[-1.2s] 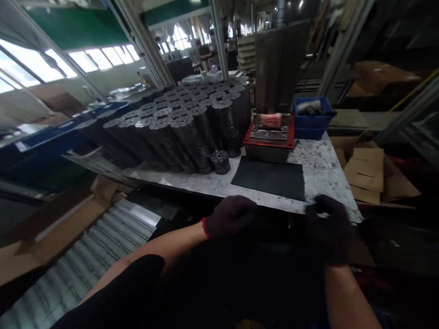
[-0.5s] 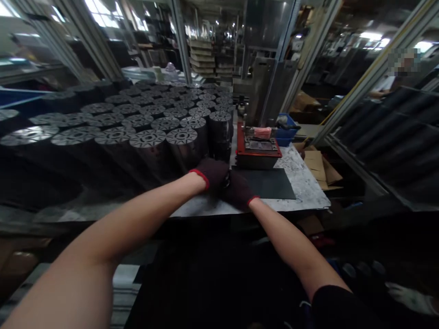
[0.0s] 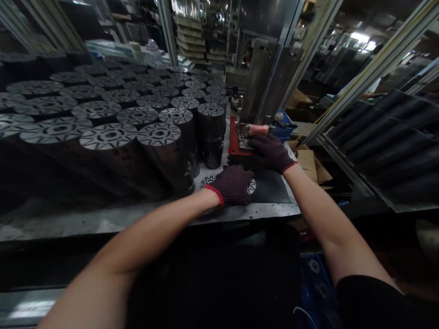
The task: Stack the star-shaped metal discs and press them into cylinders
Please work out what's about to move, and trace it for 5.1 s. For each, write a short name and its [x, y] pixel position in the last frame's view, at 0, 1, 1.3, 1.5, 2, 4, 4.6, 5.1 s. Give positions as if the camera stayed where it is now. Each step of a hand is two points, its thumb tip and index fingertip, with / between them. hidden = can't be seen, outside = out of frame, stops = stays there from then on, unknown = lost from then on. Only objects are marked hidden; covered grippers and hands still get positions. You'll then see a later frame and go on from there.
left hand: [245, 195]/[247, 181] [261, 198]/[259, 182] [260, 197]/[260, 180] [260, 198]/[260, 181] [260, 198]/[260, 181] [260, 195]/[258, 179] [260, 197]/[257, 175] [261, 192]/[257, 176]
right hand: [250, 154]/[248, 143] [264, 177]/[262, 188] [263, 163]/[260, 159] [256, 173]/[254, 171] [262, 173]/[261, 167] [262, 180]/[259, 184] unknown

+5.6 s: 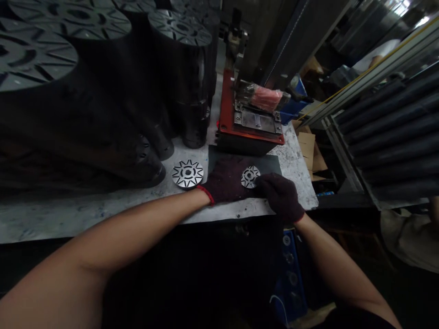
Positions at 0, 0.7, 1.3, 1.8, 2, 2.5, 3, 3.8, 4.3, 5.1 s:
right hand: [259, 179]/[253, 179] [267, 136]/[261, 144] [259, 165]/[253, 165] [265, 161]/[255, 170] [257, 168]/[251, 176] [255, 145]/[254, 123] unknown

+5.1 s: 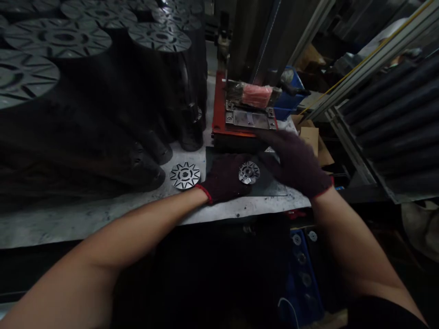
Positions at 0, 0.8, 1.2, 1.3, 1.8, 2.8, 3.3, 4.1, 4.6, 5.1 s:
left hand: [250, 184]/[250, 159] [254, 183]/[250, 163] [253, 190]/[250, 159] [254, 190]/[251, 160] [255, 187]/[251, 161] [251, 183]/[249, 161] [252, 185]/[249, 159] [252, 184]/[248, 160] [250, 186]/[248, 152] [250, 185]/[248, 149]
right hand: [256, 153]/[248, 133] [260, 170]/[255, 173] [245, 128]/[243, 121] [259, 136]/[252, 142] [254, 177]/[250, 176] [263, 166]/[254, 171] [246, 132]/[243, 114] [257, 169]/[250, 172] [248, 136]/[244, 116] [261, 160]/[254, 171]

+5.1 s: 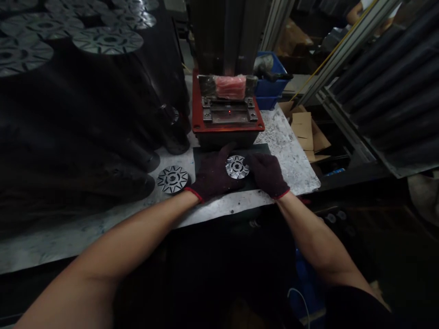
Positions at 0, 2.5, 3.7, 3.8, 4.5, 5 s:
right hand: [247, 154]/[244, 166] [240, 145]/[233, 137] [244, 168]/[236, 163] [237, 145]/[228, 129] [246, 158]/[246, 166] [226, 121]/[226, 116]

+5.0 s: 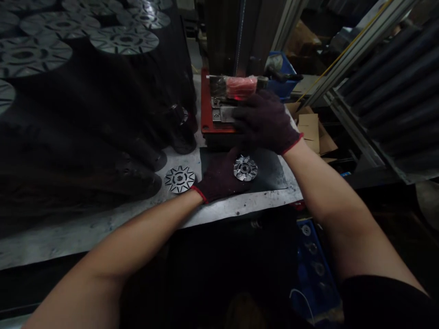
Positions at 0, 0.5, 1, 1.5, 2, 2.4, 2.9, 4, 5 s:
star-slotted metal disc: [245, 168] [245, 168] [244, 168] [244, 167] [244, 167] [248, 174] [243, 167] [253, 162] hidden
star-slotted metal disc: [180, 180] [180, 180] [180, 180] [180, 180] [180, 180] [180, 180] [180, 180] [180, 180] [226, 170]
left hand: [251, 183]/[245, 143] [251, 183]/[244, 143] [252, 184]/[244, 143] [249, 182]/[243, 144] [252, 182]/[244, 143] [252, 180]/[258, 168] [250, 184]/[247, 146] [266, 187]/[244, 134] [234, 172]/[229, 158]
right hand: [237, 123]/[236, 117] [254, 166]/[250, 172] [233, 124]/[231, 113] [265, 159]/[256, 162] [257, 168]/[251, 165] [236, 125]/[231, 113] [272, 157]/[259, 160] [267, 146]/[245, 145] [267, 152]/[271, 141]

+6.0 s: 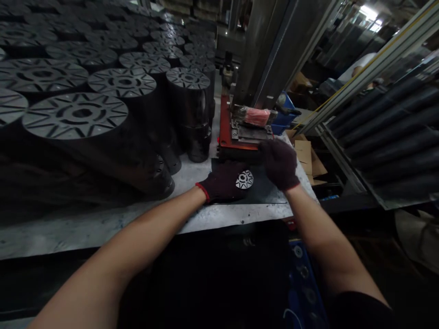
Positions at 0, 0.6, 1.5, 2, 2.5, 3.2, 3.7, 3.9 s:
right hand: [258, 146]/[255, 152] [251, 178]/[248, 182] [257, 172]/[252, 180] [252, 169]/[249, 157] [279, 160]/[260, 160] [248, 151]/[247, 140] [269, 170]/[258, 170] [260, 173]/[252, 179]

